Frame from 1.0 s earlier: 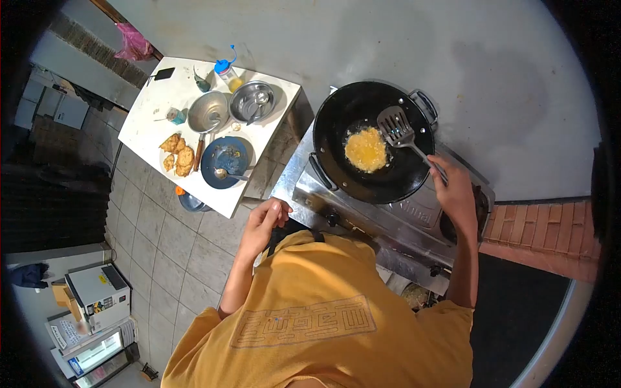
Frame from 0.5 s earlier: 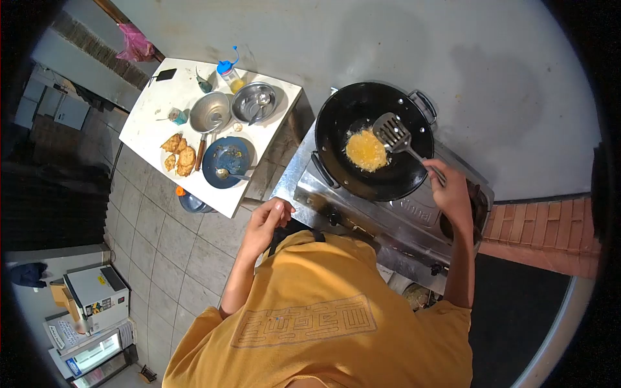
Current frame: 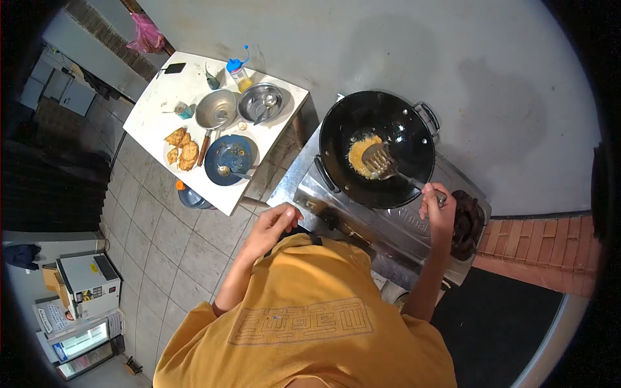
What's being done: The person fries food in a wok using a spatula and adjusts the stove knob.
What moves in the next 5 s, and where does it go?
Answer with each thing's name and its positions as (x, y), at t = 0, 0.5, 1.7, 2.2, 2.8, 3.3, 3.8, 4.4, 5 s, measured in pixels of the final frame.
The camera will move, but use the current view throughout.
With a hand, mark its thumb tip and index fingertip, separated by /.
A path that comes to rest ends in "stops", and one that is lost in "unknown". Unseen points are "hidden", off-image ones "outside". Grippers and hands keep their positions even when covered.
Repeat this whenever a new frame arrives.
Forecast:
slotted metal spatula: (399, 175) (392, 169) (393, 166) (396, 162) (397, 160) (428, 153) (429, 161) (419, 159) (420, 159)
golden batter fritter: (366, 156) (371, 155) (372, 156) (378, 144) (379, 143) (377, 151) stops
left hand: (291, 208)/(299, 220) (315, 260)/(312, 258) (307, 212)/(308, 220) (306, 211)/(307, 219) (305, 211)/(306, 218) (302, 209)/(302, 218) (270, 196)/(253, 218) (271, 200)/(254, 223) unknown
right hand: (429, 185)/(423, 192) (411, 177)/(410, 180) (417, 172)/(408, 175) (419, 166)/(409, 169) (418, 165)/(408, 167) (445, 170)/(437, 170) (438, 175)/(435, 177) (422, 164)/(423, 166) (425, 165)/(425, 166)

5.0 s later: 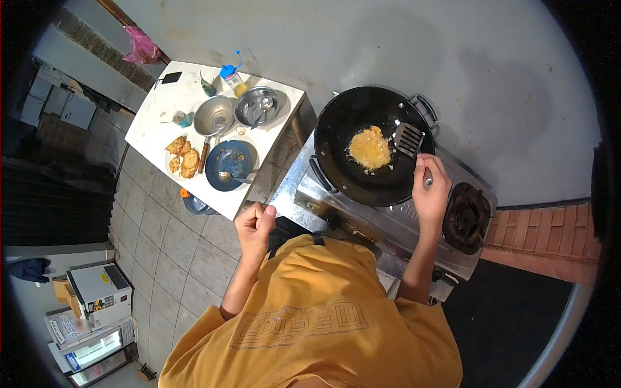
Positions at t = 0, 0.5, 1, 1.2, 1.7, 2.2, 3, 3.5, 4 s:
slotted metal spatula: (416, 154) (424, 157) (420, 161) (425, 155) (432, 156) (404, 161) (363, 143) (352, 128) (333, 115)
right hand: (421, 160)/(422, 161) (429, 166)/(429, 166) (429, 156)/(432, 165) (430, 149)/(436, 160) (448, 168)/(444, 176) (419, 174)/(418, 172) (350, 182)/(354, 162) (349, 171)/(366, 146) (242, 165)/(242, 158)

